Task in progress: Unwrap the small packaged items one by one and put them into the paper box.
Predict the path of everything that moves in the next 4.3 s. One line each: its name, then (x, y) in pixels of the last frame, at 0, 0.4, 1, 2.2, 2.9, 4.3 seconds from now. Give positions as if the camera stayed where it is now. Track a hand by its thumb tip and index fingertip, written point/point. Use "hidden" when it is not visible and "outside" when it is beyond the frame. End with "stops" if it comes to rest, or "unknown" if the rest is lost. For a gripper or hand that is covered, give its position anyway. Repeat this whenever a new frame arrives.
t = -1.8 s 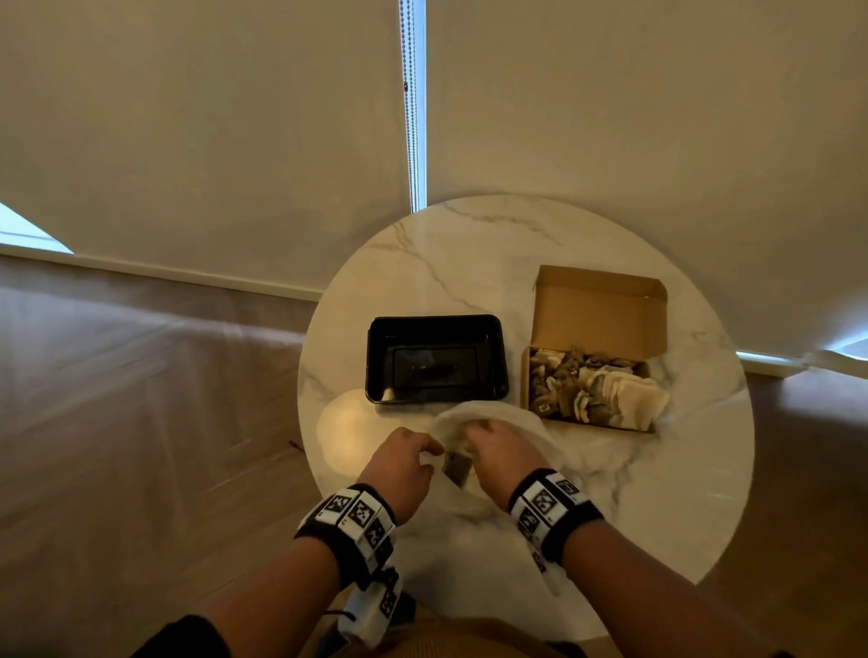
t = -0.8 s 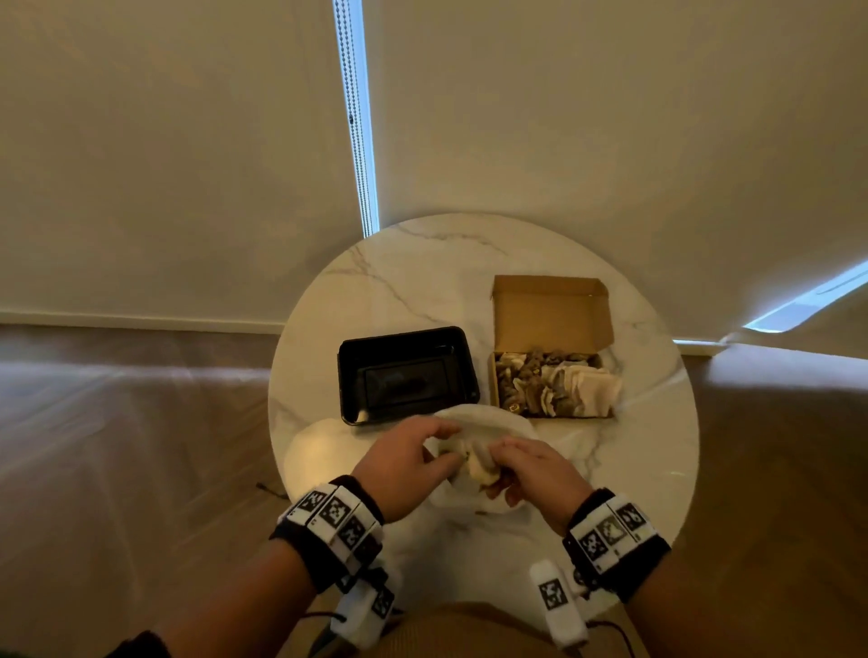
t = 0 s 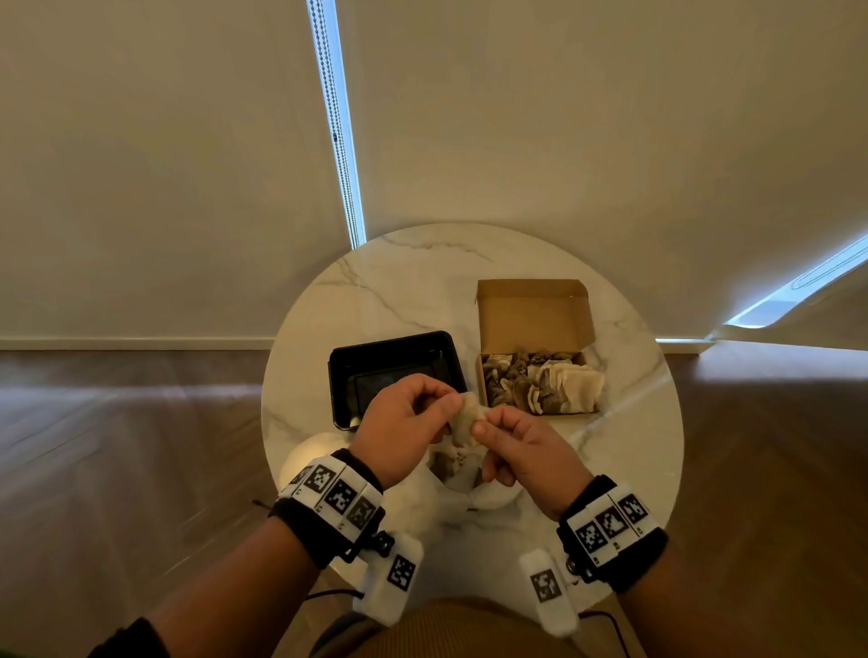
white tea bag with green tag: (465, 417) (459, 393) (454, 374) (461, 416) (472, 438) (556, 373)
left hand: (459, 399)/(457, 397) (462, 386)/(460, 386) (451, 366)/(456, 358) (455, 395)/(459, 408) (470, 423)/(469, 429) (463, 469)/(459, 472)
right hand: (474, 427)/(474, 436) (484, 428)/(480, 431) (481, 463)/(473, 461) (474, 415)/(475, 412) (477, 428)/(489, 421) (569, 386)/(567, 386)

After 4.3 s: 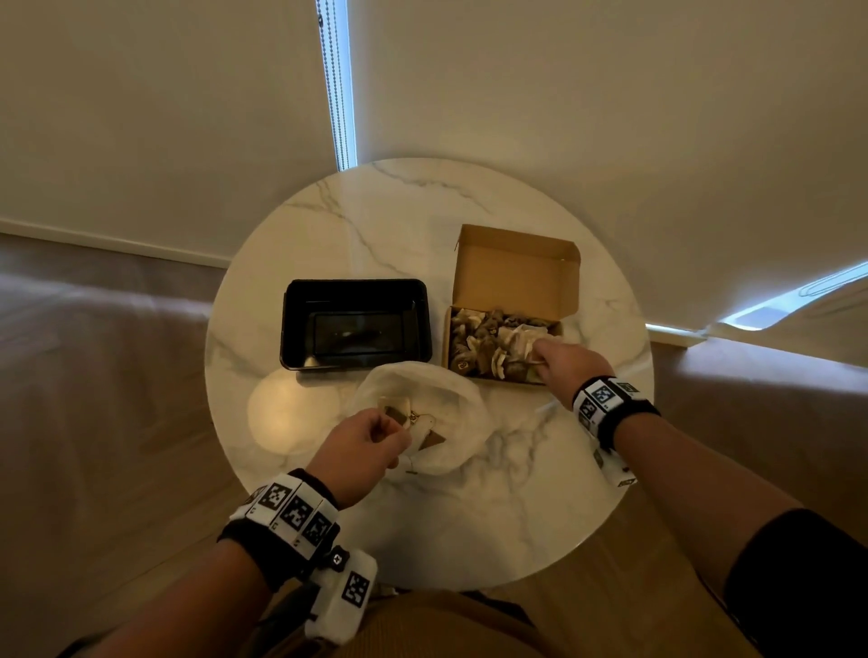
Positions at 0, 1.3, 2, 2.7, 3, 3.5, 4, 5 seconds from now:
translucent white plastic bag: (423, 415) (403, 402) (390, 419) (399, 406) (401, 408) (382, 411) (408, 410) (407, 411)
white tea bag with green tag: (532, 346) (544, 361) stops
brown tea bag: (395, 415) (395, 415) (395, 415) (395, 415) (380, 425) (395, 417) (420, 430) (398, 425)
left hand: (407, 432)/(402, 434) (351, 417)/(365, 405) (357, 430)/(346, 409) (366, 386)/(354, 400) (346, 427)/(330, 435) (336, 427)/(327, 440) (380, 431)/(372, 440) (372, 405)/(394, 405)
right hand: (542, 363)/(541, 362) (392, 401)/(391, 380) (411, 416)/(412, 416) (406, 404)/(400, 402) (378, 420)/(381, 407) (403, 407)/(407, 400) (431, 428)/(421, 426) (414, 421)/(410, 416)

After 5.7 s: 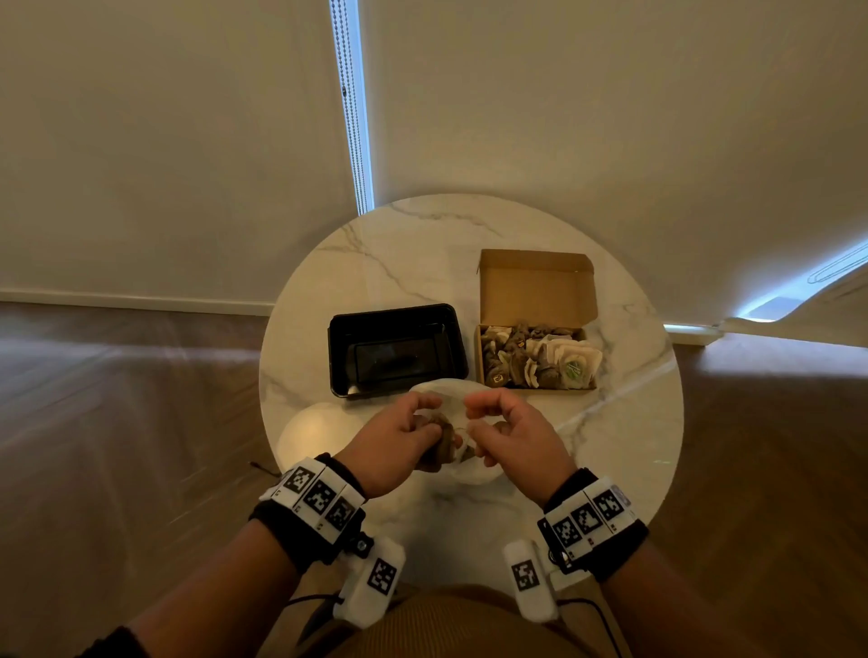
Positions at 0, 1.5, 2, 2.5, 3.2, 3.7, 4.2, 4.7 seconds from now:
translucent white plastic bag: (456, 426) (456, 426) (456, 426) (456, 426) (456, 426) (480, 433) stops
brown tea bag: (441, 441) (466, 429) (536, 350) (531, 337) stops
brown tea bag: hidden hidden (479, 442) (479, 442) hidden hidden (468, 430) (443, 416)
left hand: (438, 425)/(444, 402) (462, 414)/(460, 401) (463, 410)/(461, 398) (443, 432)/(439, 423) (479, 437)/(482, 431) (485, 456)/(475, 432) (467, 431)/(474, 414) (447, 412)/(452, 368)
right hand: (472, 426)/(466, 403) (478, 415)/(471, 410) (538, 361)/(540, 349) (531, 347)/(534, 336) (504, 433)/(523, 426) (503, 440)/(521, 458) (516, 431)/(530, 437) (519, 438)/(539, 426)

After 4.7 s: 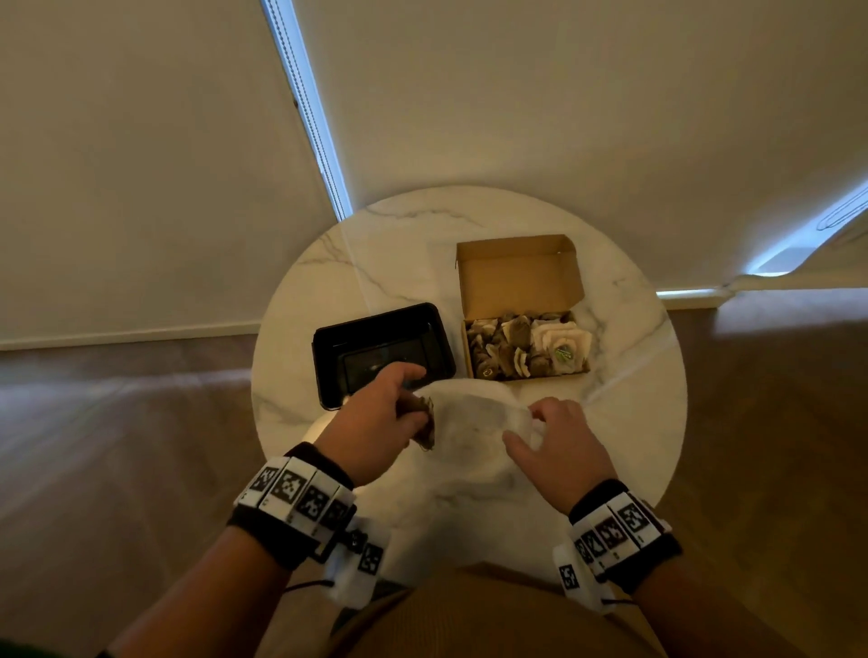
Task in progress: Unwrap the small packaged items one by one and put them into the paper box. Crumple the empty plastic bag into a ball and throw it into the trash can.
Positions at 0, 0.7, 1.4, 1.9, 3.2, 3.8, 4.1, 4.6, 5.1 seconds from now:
translucent white plastic bag: (467, 429) (462, 452) (462, 452) (462, 452) (462, 452) (462, 452) (462, 452) (442, 406) (405, 369)
brown tea bag: (422, 421) (446, 417) (460, 408) (450, 377) (513, 332) (512, 331) (511, 330) stops
left hand: (425, 416)/(427, 370) (440, 402)/(455, 346) (463, 415)/(464, 353) (456, 375)/(462, 363) (459, 418)/(454, 408) (429, 437)/(424, 431) (402, 423)/(388, 427) (398, 406)/(392, 408) (351, 321)/(338, 335)
right hand: (505, 433)/(526, 418) (468, 403)/(449, 400) (478, 369)/(473, 367) (461, 402)/(458, 413) (523, 313)/(521, 310) (525, 333)/(532, 338) (518, 343)/(528, 337) (495, 403)/(500, 403) (504, 356)/(526, 316)

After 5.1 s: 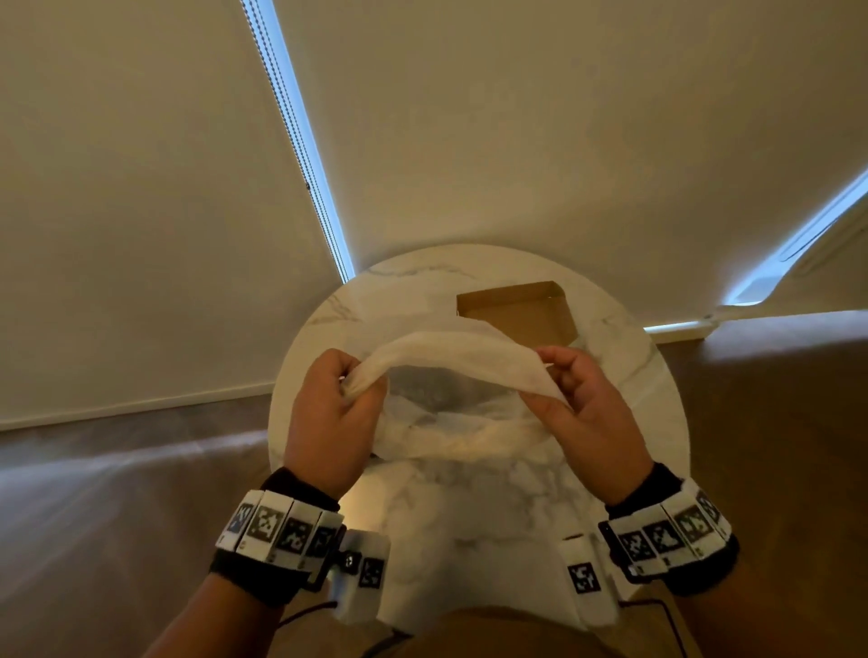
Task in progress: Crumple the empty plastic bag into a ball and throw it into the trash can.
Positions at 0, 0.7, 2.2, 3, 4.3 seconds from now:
translucent white plastic bag: (454, 393) (444, 416) (436, 456) (395, 384) (346, 422)
left hand: (378, 370)/(367, 384) (378, 405)/(390, 400) (469, 513)/(467, 427) (409, 399)/(407, 367) (399, 407)/(395, 358)
right hand: (516, 390)/(531, 354) (496, 431)/(508, 409) (464, 453)/(486, 462) (459, 395)/(453, 358) (387, 436)/(415, 377)

